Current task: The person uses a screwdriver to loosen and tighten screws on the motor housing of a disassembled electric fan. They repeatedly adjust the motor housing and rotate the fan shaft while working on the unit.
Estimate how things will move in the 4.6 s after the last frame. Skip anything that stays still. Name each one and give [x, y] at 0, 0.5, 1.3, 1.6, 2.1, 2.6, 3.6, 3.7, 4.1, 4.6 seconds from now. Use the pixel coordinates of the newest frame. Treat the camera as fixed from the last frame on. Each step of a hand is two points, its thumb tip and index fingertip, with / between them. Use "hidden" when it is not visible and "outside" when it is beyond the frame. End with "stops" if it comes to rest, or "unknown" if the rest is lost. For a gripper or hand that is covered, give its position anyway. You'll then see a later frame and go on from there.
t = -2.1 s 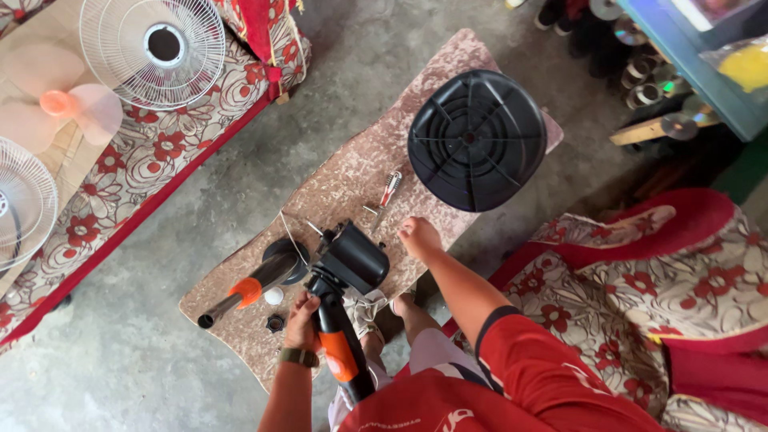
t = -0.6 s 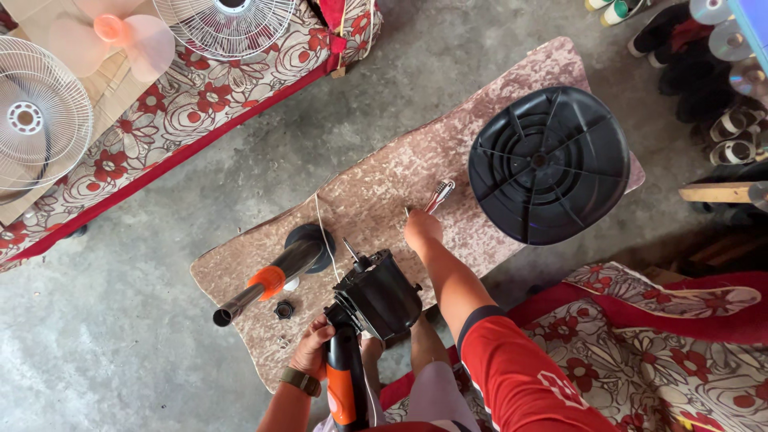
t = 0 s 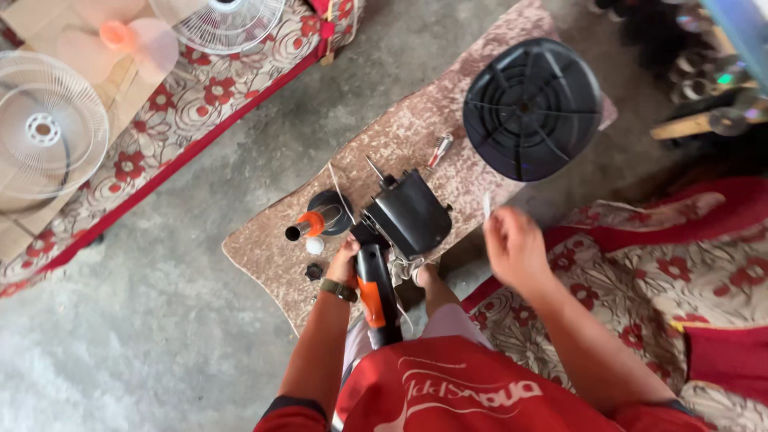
black fan motor housing with black and orange neck: [382, 242] [377, 246] [381, 254] [382, 253] [378, 253] [378, 266] [378, 268] [380, 267] [383, 266] [389, 254]
small silver bolt: [487, 206] [377, 297] [372, 283] [372, 283] [378, 267] hidden hidden hidden hidden [388, 307]
left hand: [357, 244]/[369, 231] [352, 240]/[373, 224] [358, 250]/[372, 236] [361, 249]/[372, 236] [361, 250]/[371, 234] [359, 255]/[380, 239] [353, 229]/[384, 241] [359, 232]/[384, 241] [362, 236]/[387, 245] [365, 239]/[387, 238]
right hand: [488, 224]/[494, 220] [387, 311]/[393, 305] [377, 286]/[391, 284] [374, 289]/[387, 286] [380, 297]/[393, 248] [403, 267]/[423, 192] [403, 269]/[415, 192] [405, 269]/[417, 191] [409, 274]/[425, 186] [394, 316]/[401, 295]

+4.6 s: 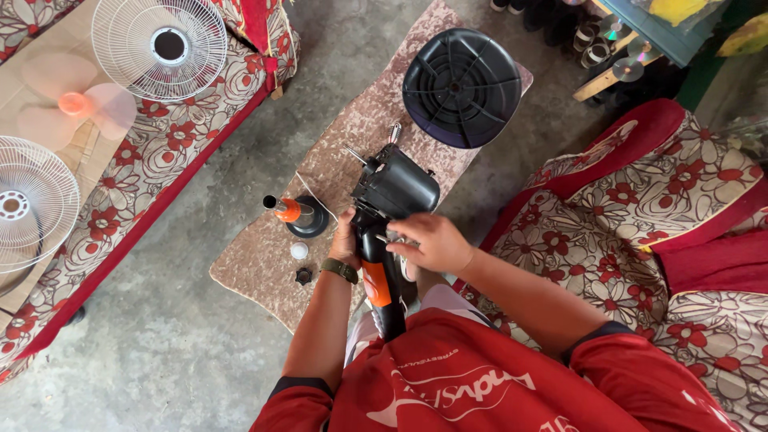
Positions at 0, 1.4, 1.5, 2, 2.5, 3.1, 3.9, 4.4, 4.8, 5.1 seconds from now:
black fan motor housing with black and orange neck: [377, 220] [366, 226] [368, 226] [367, 225] [376, 224] [384, 222] [382, 223] [381, 220] [388, 219] [394, 217]
small silver bolt: [383, 239] hidden hidden hidden hidden hidden hidden hidden [408, 237] hidden
left hand: [351, 208]/[372, 209] [334, 212]/[359, 208] [335, 211]/[359, 208] [338, 211]/[365, 210] [344, 215]/[362, 212] [353, 214]/[374, 210] [354, 217]/[375, 215] [357, 207]/[379, 207] [367, 207]/[384, 205] [371, 210]/[385, 209]
right hand: [391, 248]/[392, 229] [407, 261]/[405, 259] [405, 265]/[403, 262] [461, 164]/[453, 165] [373, 183]/[386, 152] [374, 186]/[379, 153] [372, 186]/[386, 156] [440, 210]/[430, 198] [417, 244]/[412, 234] [412, 246]/[407, 234]

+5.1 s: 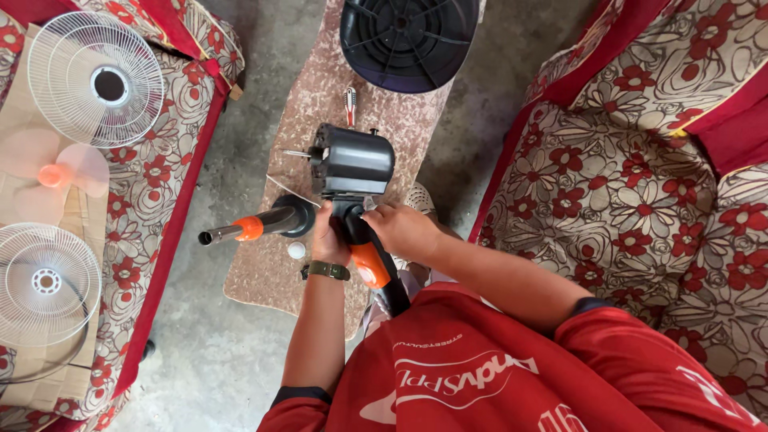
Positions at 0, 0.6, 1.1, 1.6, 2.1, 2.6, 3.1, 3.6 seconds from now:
black fan motor housing with black and orange neck: [352, 203] [344, 201] [340, 189] [339, 149] [374, 179] [376, 188] [370, 196] [373, 196]
left hand: [327, 203]/[346, 193] [325, 205]/[331, 204] [323, 191]/[323, 206] [329, 149]/[326, 165] [364, 182]/[355, 204] [373, 188]/[362, 207] [375, 200]/[362, 212] [373, 201]/[367, 210]
right hand: [376, 230]/[368, 219] [367, 191]/[363, 206] [336, 204]/[327, 195] [357, 112]/[332, 148] [403, 166]/[395, 173] [389, 78]/[391, 21] [348, 176]/[294, 114] [352, 176]/[299, 116]

